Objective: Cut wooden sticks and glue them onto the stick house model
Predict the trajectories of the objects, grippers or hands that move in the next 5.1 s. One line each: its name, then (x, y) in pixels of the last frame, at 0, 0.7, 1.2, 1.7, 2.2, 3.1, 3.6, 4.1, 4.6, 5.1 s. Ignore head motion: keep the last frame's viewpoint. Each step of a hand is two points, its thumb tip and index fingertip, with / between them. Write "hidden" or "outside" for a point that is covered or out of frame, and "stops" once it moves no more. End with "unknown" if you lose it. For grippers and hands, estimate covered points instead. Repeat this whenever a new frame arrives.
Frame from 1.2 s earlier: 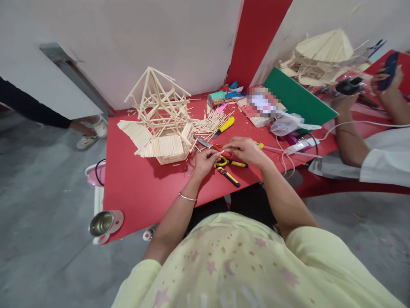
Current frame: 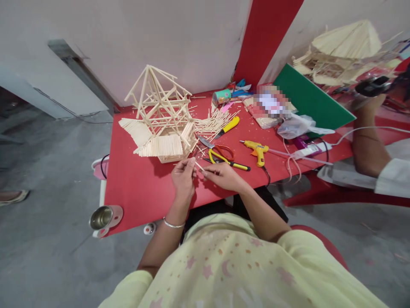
short wooden stick: (199, 167) (186, 164) (183, 155) (183, 153) (183, 152) (183, 153) (182, 153) (195, 165) (214, 178) (212, 171)
left hand: (195, 158)/(193, 163) (186, 158)/(186, 162) (183, 155)/(185, 161) (183, 147)/(188, 150) (182, 144)/(188, 150) (182, 145)/(187, 150) (182, 146)/(187, 150) (189, 167)/(190, 169) (211, 182)/(213, 182) (207, 174)/(210, 176)
right hand: (203, 173)/(204, 181) (187, 175)/(184, 180) (183, 162)/(182, 168) (181, 156)/(182, 162) (182, 155)/(180, 160) (180, 156)/(181, 162) (180, 155)/(182, 162) (199, 173)/(201, 182) (219, 182)/(223, 183) (224, 171)/(222, 170)

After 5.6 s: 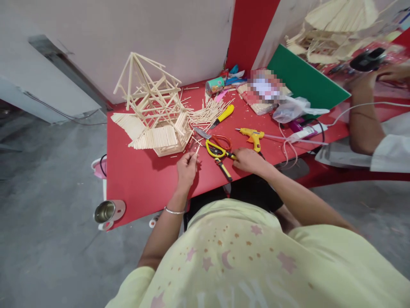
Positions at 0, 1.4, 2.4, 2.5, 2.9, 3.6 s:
yellow and black pliers: (222, 161) (220, 176) (213, 162) (213, 161) (211, 162) (211, 165)
right hand: (234, 161)/(233, 159) (233, 169)/(212, 177) (221, 177)/(218, 154) (221, 176)/(219, 154) (219, 175)/(217, 159) (223, 176)/(218, 163)

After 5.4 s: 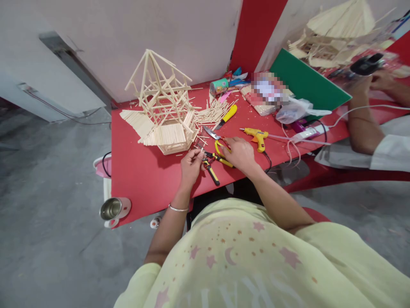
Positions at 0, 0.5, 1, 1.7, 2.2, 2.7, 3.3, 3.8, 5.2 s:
short wooden stick: (201, 151) (201, 150) (201, 151) (202, 150) (205, 152) (195, 151) (183, 137) stops
scissors with red and yellow handles: (218, 141) (222, 138) (221, 157) (223, 161) (223, 146) (218, 142) stops
left hand: (203, 152)/(204, 152) (203, 149)/(204, 147) (207, 149)/(208, 154) (208, 151)/(211, 158) (207, 148)/(207, 151) (195, 143)/(196, 145) (180, 132)/(189, 139) (186, 130)/(187, 139) (185, 130)/(186, 138)
right hand: (224, 146)/(225, 140) (228, 144)/(228, 132) (217, 164)/(219, 152) (217, 166)/(219, 157) (223, 149)/(228, 142) (198, 157)/(197, 162) (183, 140)/(188, 149) (183, 139)/(188, 149) (186, 143)/(191, 146)

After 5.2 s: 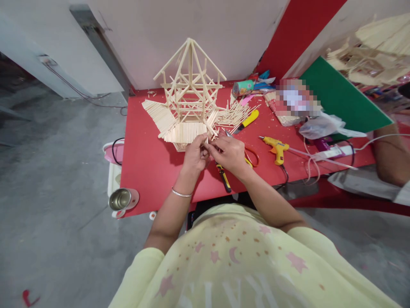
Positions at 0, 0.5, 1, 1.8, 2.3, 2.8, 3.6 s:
short wooden stick: (207, 139) (207, 139) (210, 149) (230, 156) hidden hidden (231, 152)
scissors with red and yellow handles: (245, 152) (245, 152) (245, 152) (254, 153) (250, 169) (249, 163) (245, 151)
left hand: (207, 132)/(207, 139) (207, 131)/(207, 139) (212, 145)/(211, 151) (238, 161)/(233, 151) (241, 160)/(240, 159) (240, 151)/(241, 151) (237, 145)/(232, 146)
right hand: (207, 145)/(209, 148) (207, 145)/(210, 148) (211, 157)/(210, 158) (246, 163)/(254, 144) (242, 169)/(245, 157) (243, 165)/(241, 158) (246, 156)/(248, 151)

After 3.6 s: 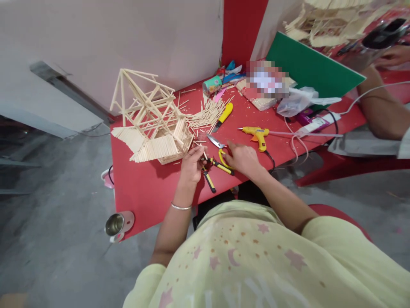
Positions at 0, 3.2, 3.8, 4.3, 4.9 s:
short wooden stick: (204, 155) (180, 152) (181, 161) (176, 155) (177, 154)
yellow hot glue gun: (258, 134) (258, 134) (237, 121) (205, 101) (170, 115)
left hand: (206, 147)/(205, 148) (179, 145)/(180, 149) (182, 162)/(187, 161) (179, 160)/(184, 161) (176, 155)/(181, 158)
right hand: (224, 153)/(227, 147) (186, 159)/(190, 158) unknown

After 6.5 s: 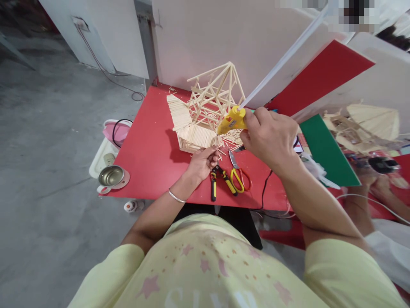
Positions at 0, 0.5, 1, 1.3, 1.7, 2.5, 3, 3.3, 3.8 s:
yellow hot glue gun: (233, 120) (230, 127) (229, 131) (230, 128) (282, 139) (263, 172) (256, 167) stops
left hand: (220, 145)/(216, 150) (221, 148)/(217, 151) (218, 153)/(217, 153) (217, 154)/(218, 153) (214, 151)/(215, 152) (211, 152)/(214, 152) (213, 153)/(214, 157) stops
right hand: (248, 127)/(242, 109) (245, 132)/(240, 118) (243, 137)/(239, 124) (244, 135)/(241, 120) (273, 153)/(286, 150) (257, 174)/(261, 179) (221, 159)/(218, 152) (218, 156)/(213, 149) (217, 156)/(213, 149)

